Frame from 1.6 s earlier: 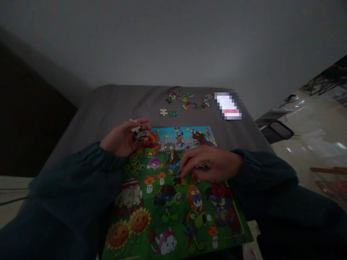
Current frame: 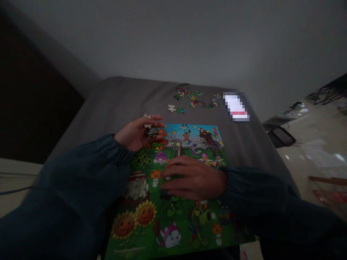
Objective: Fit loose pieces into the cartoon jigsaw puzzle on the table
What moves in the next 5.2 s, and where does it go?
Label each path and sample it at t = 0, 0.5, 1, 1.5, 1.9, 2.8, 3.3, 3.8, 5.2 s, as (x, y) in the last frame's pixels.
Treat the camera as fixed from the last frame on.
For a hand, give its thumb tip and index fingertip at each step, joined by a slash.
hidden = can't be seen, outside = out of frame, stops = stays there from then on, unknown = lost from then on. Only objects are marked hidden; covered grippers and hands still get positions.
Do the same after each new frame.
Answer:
small bunch of jigsaw pieces: (151, 131) (155, 133) (167, 139) (164, 146) (162, 142) (162, 143) (161, 143) (163, 141) (164, 137)
brown and green jigsaw piece: hidden hidden hidden (174, 153) (173, 176) (176, 185) (175, 184) (175, 185) (179, 183)
left hand: (155, 123)/(160, 118) (152, 120)/(166, 120) (172, 138)/(176, 130) (174, 155)/(180, 137) (168, 137)/(173, 129) (168, 139)/(173, 133) (170, 139)/(173, 134) (166, 139)/(173, 132) (166, 138)/(171, 131)
right hand: (170, 194)/(162, 187) (174, 191)/(167, 187) (181, 158)/(175, 144) (183, 156)/(177, 156) (181, 181)/(175, 178) (183, 196)/(181, 197) (184, 197)/(183, 195) (184, 198)/(181, 198) (220, 134)/(218, 133)

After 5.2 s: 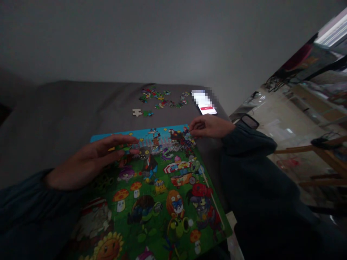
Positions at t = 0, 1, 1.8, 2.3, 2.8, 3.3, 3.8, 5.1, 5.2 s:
small bunch of jigsaw pieces: (125, 151) (125, 151) (126, 152) (126, 152) (126, 151) (126, 152) (127, 151) (132, 155) (132, 155)
dark brown jigsaw piece: hidden hidden hidden hidden (189, 138) (189, 137) (176, 134) (139, 205) (140, 204)
left hand: (127, 152)/(135, 142) (129, 153)/(137, 141) (130, 152)/(137, 142) (129, 153)/(136, 142) (129, 153)/(136, 141) (129, 153)/(136, 142) (128, 154)/(135, 135) (136, 151)/(143, 143) (136, 151)/(142, 144)
right hand: (190, 134)/(189, 133) (183, 140)/(183, 130) (196, 158)/(192, 143) (195, 156)/(194, 142) (187, 148)/(191, 137) (189, 141)/(193, 135) (178, 139)/(176, 133) (160, 214)/(142, 208) (159, 218)/(144, 207)

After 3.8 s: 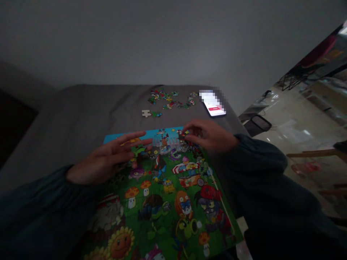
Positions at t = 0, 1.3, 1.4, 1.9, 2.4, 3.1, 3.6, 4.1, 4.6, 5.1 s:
small bunch of jigsaw pieces: (137, 150) (142, 154) (142, 154) (143, 155) (143, 155) (143, 155) (136, 162) (147, 164) (145, 165) (137, 148)
dark brown jigsaw piece: (184, 134) (149, 202) (150, 202) (151, 203) (154, 202) (150, 206) (150, 203) stops
left hand: (139, 153)/(145, 135) (146, 151)/(152, 143) (146, 151)/(151, 144) (146, 152)/(152, 144) (146, 152)/(152, 145) (146, 152)/(152, 145) (139, 168)/(151, 143) (154, 172)/(161, 149) (152, 170)/(161, 148) (140, 145)/(145, 137)
right hand: (186, 139)/(184, 133) (169, 213)/(152, 206) (168, 216)/(153, 205) (173, 214)/(163, 214) (166, 202)/(156, 207) (168, 211)/(152, 223) (165, 188)/(153, 189) (159, 181)/(151, 174) (164, 177)/(152, 182) (167, 175)/(154, 173)

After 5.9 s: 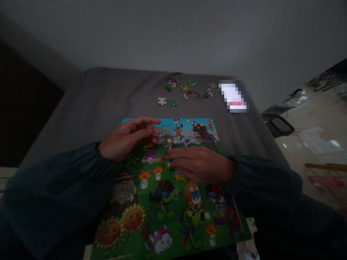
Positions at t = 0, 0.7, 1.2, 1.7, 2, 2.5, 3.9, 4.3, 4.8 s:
small bunch of jigsaw pieces: (153, 134) hidden hidden hidden hidden hidden (189, 106) (144, 103) (136, 102)
left hand: (156, 131)/(160, 125) (148, 108)/(149, 105) (160, 97)/(162, 98) (175, 102)/(171, 100) (184, 97)/(182, 93) (183, 94)/(181, 90) (196, 116)/(190, 115) (154, 109)/(150, 109) (145, 105)/(145, 106)
right hand: (178, 168)/(169, 166) (171, 169)/(169, 165) (173, 171)/(170, 168) (174, 170)/(171, 168) (174, 170)/(171, 167) (174, 167)/(167, 163) (200, 114)/(200, 106) (204, 106)/(202, 98) (199, 100)/(197, 93)

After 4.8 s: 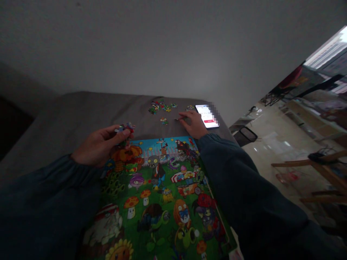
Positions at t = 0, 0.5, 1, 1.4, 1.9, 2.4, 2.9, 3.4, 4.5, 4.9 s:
small bunch of jigsaw pieces: (125, 130) (128, 131) (129, 133) (136, 136) (148, 146) (159, 166) (154, 161) (155, 162) (151, 162) (151, 161)
dark multicoloured jigsaw piece: (178, 119) (180, 125) (184, 152) (184, 153) (181, 151) (183, 153) stops
red jigsaw piece: hidden hidden hidden (138, 139) (153, 148) (169, 162) (205, 203) (207, 201) (208, 202) (211, 206)
left hand: (134, 133)/(133, 131) (134, 133)/(134, 133) (138, 136)/(135, 135) (142, 140)/(140, 139) (153, 150)/(152, 151) (165, 173)/(173, 167) (160, 161)/(163, 156) (161, 161)/(163, 156) (159, 162)/(163, 155) (158, 161)/(163, 155)
right hand: (181, 121)/(179, 115) (181, 130)/(179, 121) (187, 167)/(183, 154) (186, 162)/(183, 154) (183, 158)/(179, 149) (174, 166)/(165, 158) (212, 206)/(203, 207) (216, 208)/(210, 208) (239, 228)/(212, 210) (230, 223)/(216, 207)

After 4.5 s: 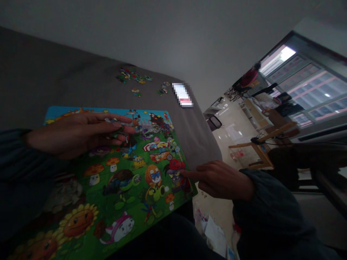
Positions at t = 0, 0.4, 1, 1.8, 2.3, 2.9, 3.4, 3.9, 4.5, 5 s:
small bunch of jigsaw pieces: (116, 128) (117, 128) (118, 129) (127, 143) (130, 152) hidden hidden hidden hidden hidden
purple and blue jigsaw piece: hidden hidden hidden hidden (140, 155) (164, 155) (177, 168) (180, 175) stops
left hand: (126, 127)/(132, 123) (125, 127)/(132, 124) (124, 127)/(131, 124) (133, 130)/(146, 131) (142, 160)/(153, 138) (143, 150)/(150, 143) stops
right hand: (200, 181)/(180, 173) (192, 176)/(183, 167) (187, 174)/(176, 170) (184, 190)/(179, 172) (144, 160)/(139, 151) (166, 164)/(157, 150) (181, 167)/(178, 163) (187, 181)/(181, 177) (186, 181)/(179, 179) (184, 181)/(180, 167)

